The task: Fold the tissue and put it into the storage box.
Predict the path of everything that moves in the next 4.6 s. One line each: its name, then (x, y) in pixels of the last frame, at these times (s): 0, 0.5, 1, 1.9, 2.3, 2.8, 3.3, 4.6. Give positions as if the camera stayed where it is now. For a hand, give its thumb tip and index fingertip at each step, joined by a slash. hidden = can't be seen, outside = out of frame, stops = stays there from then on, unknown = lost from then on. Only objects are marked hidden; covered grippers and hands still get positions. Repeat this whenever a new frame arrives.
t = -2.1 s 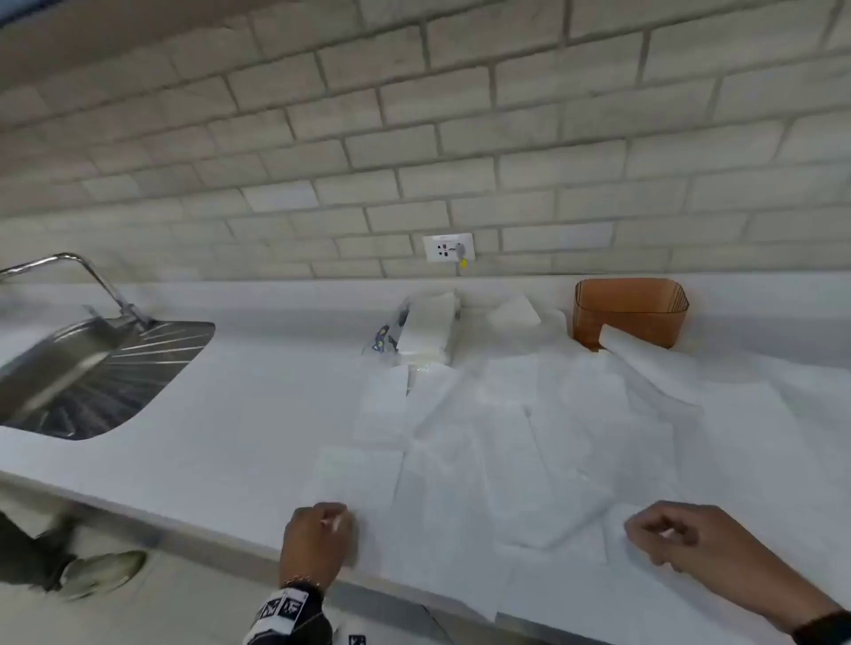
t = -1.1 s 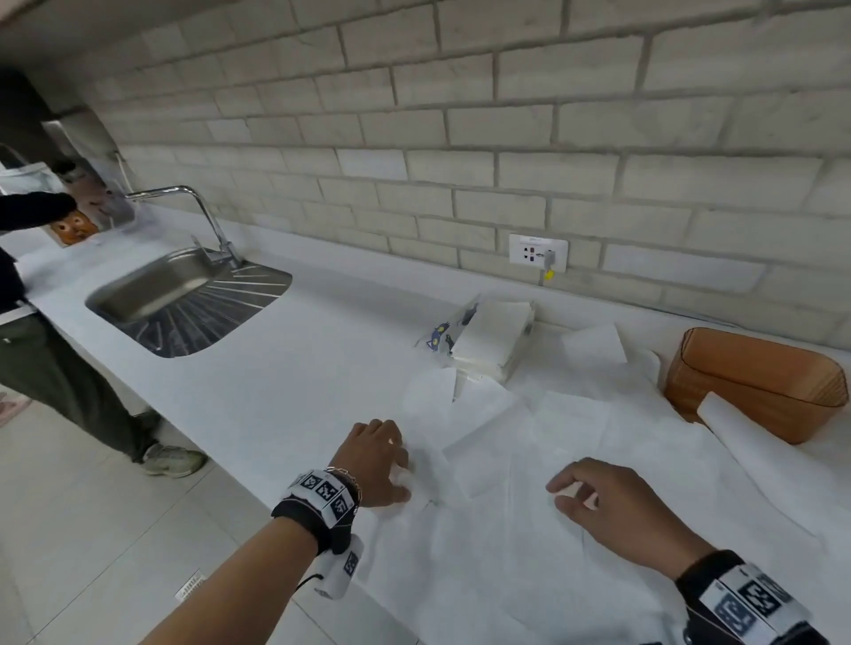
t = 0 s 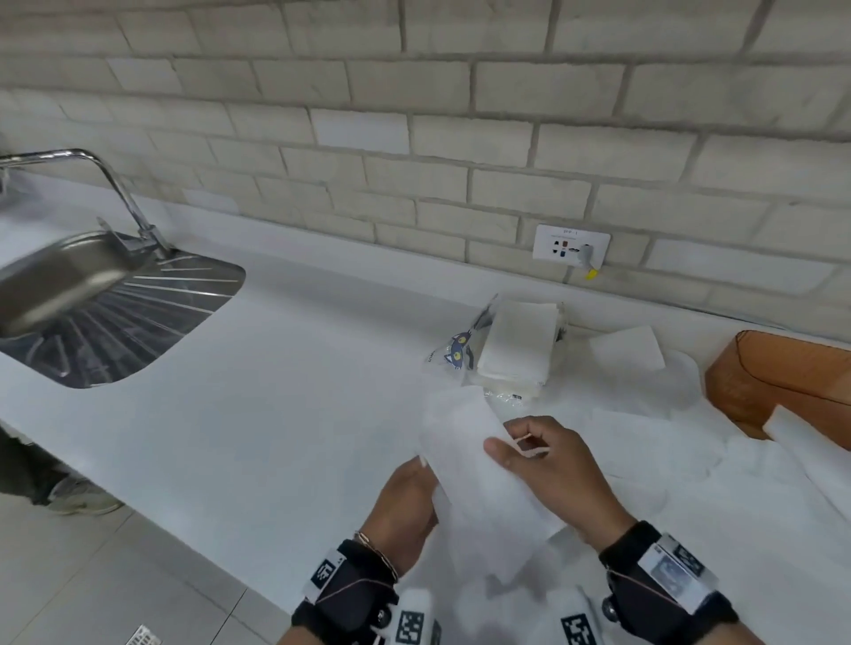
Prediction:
white tissue stack: (479, 472) (505, 462) (530, 463) (535, 500) (544, 517) (649, 481) (681, 512) (700, 522)
left hand: (460, 458)/(475, 461) (452, 430)/(419, 400) (463, 436)/(455, 428) (517, 496)/(524, 473) (477, 452)/(533, 472) (543, 540)/(495, 447) (507, 488)/(485, 463) (527, 432)/(515, 426)
right hand: (487, 443)/(499, 443) (522, 441)/(535, 418) (544, 440)/(550, 451) (541, 452)/(536, 451) (550, 475)/(547, 466) (657, 449)/(642, 439) (681, 492)/(654, 447) (703, 491)/(676, 482)

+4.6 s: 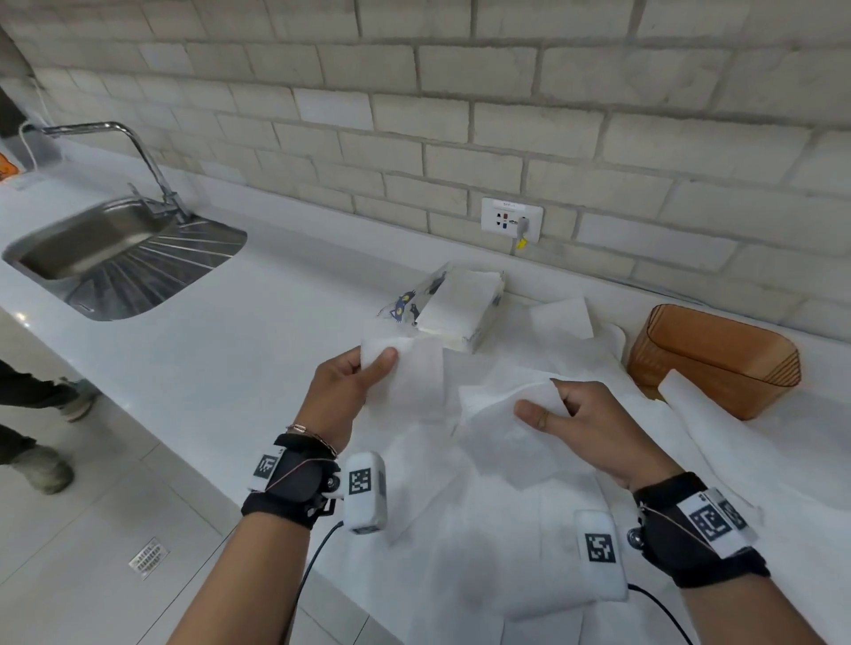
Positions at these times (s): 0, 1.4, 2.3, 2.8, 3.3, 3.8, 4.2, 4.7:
white tissue stack: (512, 428) (512, 442) (480, 441) (498, 442) (492, 466) (480, 463) (473, 456) (495, 432)
left hand: (394, 352)/(400, 354) (429, 367)/(409, 408) (421, 384)/(455, 392) (470, 394)/(467, 413) (478, 408)/(475, 404) (478, 410)/(495, 428) (448, 403)/(507, 434) (428, 408)/(438, 433)
right hand: (520, 405)/(514, 404) (516, 412)/(505, 409) (494, 412)/(494, 416) (520, 383)/(512, 388) (499, 390)/(476, 413) (482, 433)/(475, 421) (467, 440)/(475, 408) (564, 391)/(552, 344)

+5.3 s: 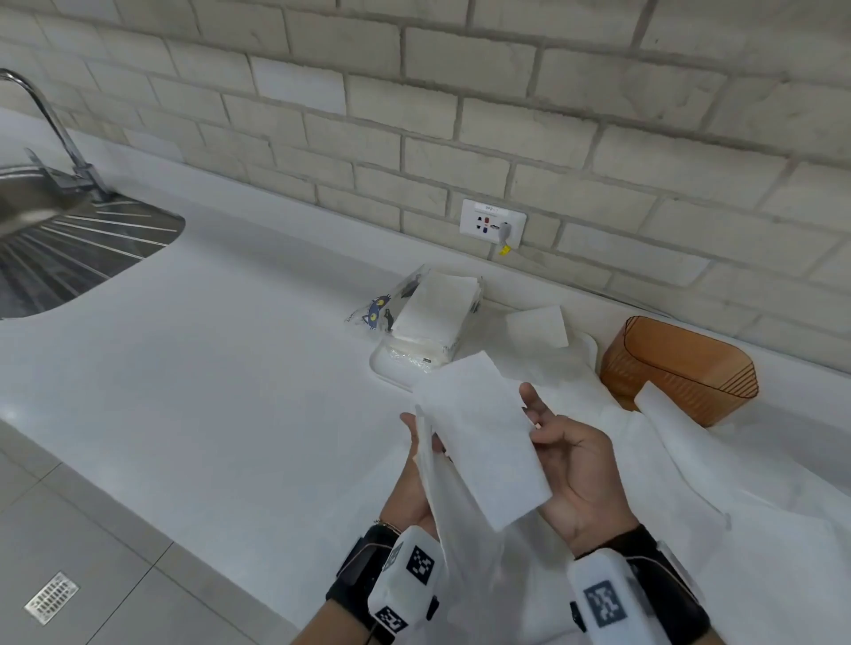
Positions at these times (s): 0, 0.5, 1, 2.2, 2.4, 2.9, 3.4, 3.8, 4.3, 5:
white tissue stack: (476, 452) (455, 469) (469, 480) (389, 510) (408, 510) (452, 472) (450, 451) (444, 487) (447, 496) (432, 487)
left hand: (457, 401)/(495, 434) (399, 406)/(469, 427) (443, 414)/(487, 447) (358, 411)/(402, 449) (378, 415)/(422, 456) (407, 400)/(451, 423) (419, 445)/(395, 414) (429, 478)/(420, 468) (390, 448)/(406, 470) (416, 477)/(415, 453)
right hand: (522, 434)/(514, 389) (473, 458)/(488, 411) (491, 426)/(487, 405) (471, 434)/(483, 385) (472, 419)/(479, 408) (467, 447)/(471, 456) (475, 453)/(483, 443) (469, 489)/(485, 457) (513, 491)/(517, 482) (466, 457)/(478, 453)

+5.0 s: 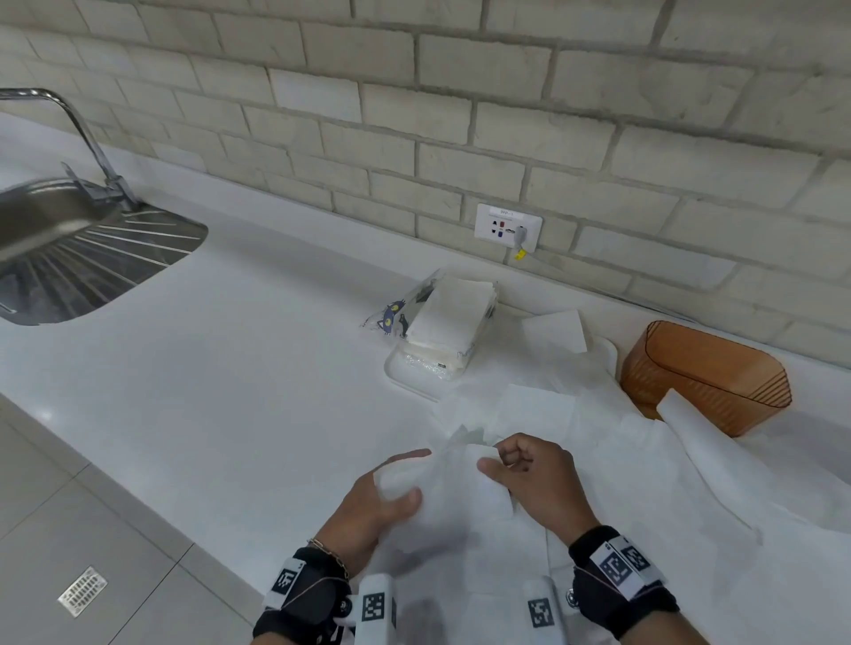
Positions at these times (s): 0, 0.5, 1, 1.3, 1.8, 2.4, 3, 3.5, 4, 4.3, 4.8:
white tissue stack: (445, 495) (453, 486) (453, 482) (447, 468) (413, 469) (422, 468) (419, 473) (426, 478) (438, 472) (422, 445) (421, 459)
left hand: (429, 485)/(429, 460) (435, 493)/(439, 482) (438, 503)/(422, 462) (420, 490)/(416, 457) (401, 487)/(393, 459) (409, 485)/(396, 462) (412, 498)/(389, 470) (423, 497)/(401, 484) (449, 507)/(431, 494) (446, 475)/(427, 466) (439, 471)/(431, 466)
right hand: (480, 465)/(493, 461) (473, 517)/(468, 459) (467, 507)/(470, 455) (474, 493)/(480, 446) (454, 498)/(456, 449) (455, 490)/(457, 464) (466, 499)/(456, 464) (446, 488)/(449, 479) (445, 461)/(448, 441) (438, 454)/(442, 429) (428, 484)/(430, 446)

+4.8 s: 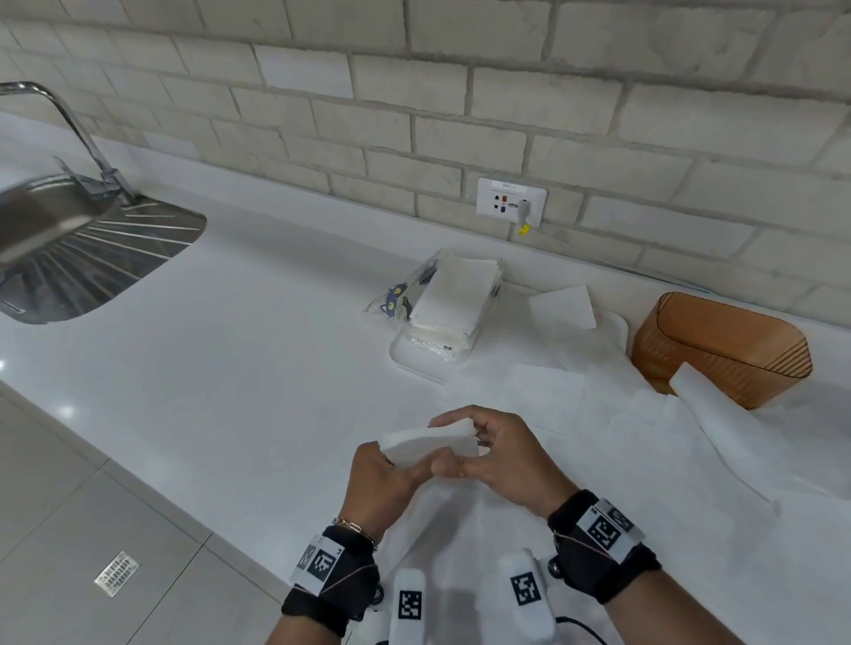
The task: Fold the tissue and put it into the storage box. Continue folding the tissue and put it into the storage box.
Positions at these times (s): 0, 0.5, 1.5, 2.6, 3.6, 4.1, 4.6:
white tissue stack: (428, 443) (435, 441) (586, 487) (799, 348) outside stops
white tissue stack: hidden hidden hidden (783, 570) (783, 570) (798, 613) outside
left hand: (447, 455)/(439, 450) (418, 460)/(408, 444) (498, 453)/(475, 465) (675, 323)/(672, 320) (717, 538)/(723, 496) (725, 569)/(728, 553) (812, 529)/(815, 524)
right hand: (436, 467)/(437, 429) (471, 452)/(470, 437) (625, 484)/(631, 494) (716, 568)/(703, 501) (701, 566)/(698, 491) (748, 528)/(745, 520) (847, 510)/(833, 500)

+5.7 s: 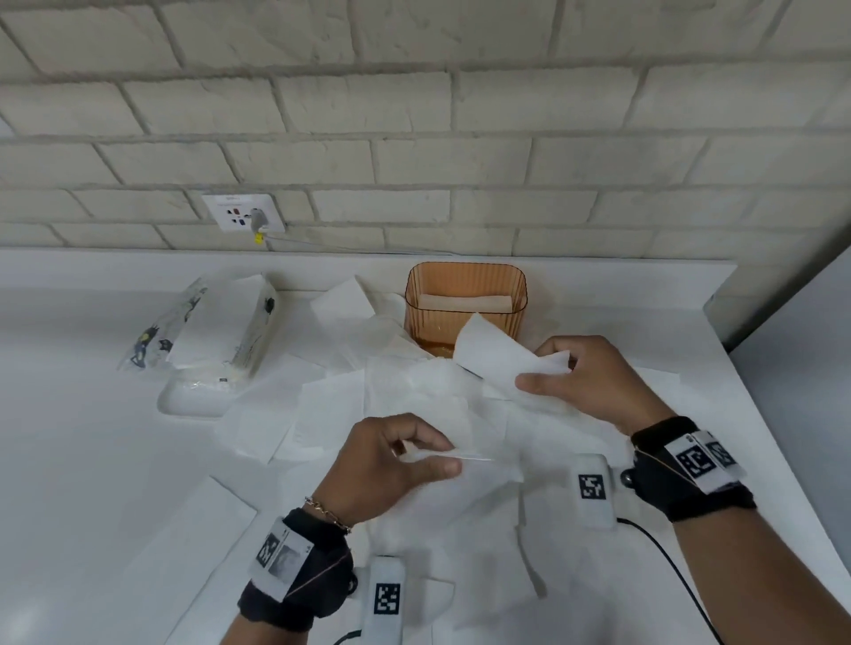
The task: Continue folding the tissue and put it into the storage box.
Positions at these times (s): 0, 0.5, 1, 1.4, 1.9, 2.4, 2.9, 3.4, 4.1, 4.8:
white tissue stack: (465, 495) (506, 500) (389, 517) (378, 544) (464, 465) (465, 427) (462, 367) (499, 434) (474, 432) (436, 468)
white tissue sheet: (503, 359) (514, 421) hidden hidden hidden hidden hidden hidden hidden hidden
left hand: (459, 466)/(449, 454) (492, 460)/(479, 450) (386, 492)/(398, 483) (374, 508)/(382, 495) (460, 448)/(456, 438) (456, 390)/(446, 352) (443, 349)/(441, 341) (500, 434)/(474, 321) (435, 386)/(455, 380) (428, 487)/(405, 466)
right hand: (518, 383)/(529, 370) (500, 445)/(498, 443) (445, 435)/(469, 397) (460, 407)/(466, 399) (517, 381)/(512, 379) (557, 296)/(549, 286) (526, 330)/(511, 319) (504, 371)/(508, 363) (512, 425)/(498, 381) (476, 469)/(475, 447)

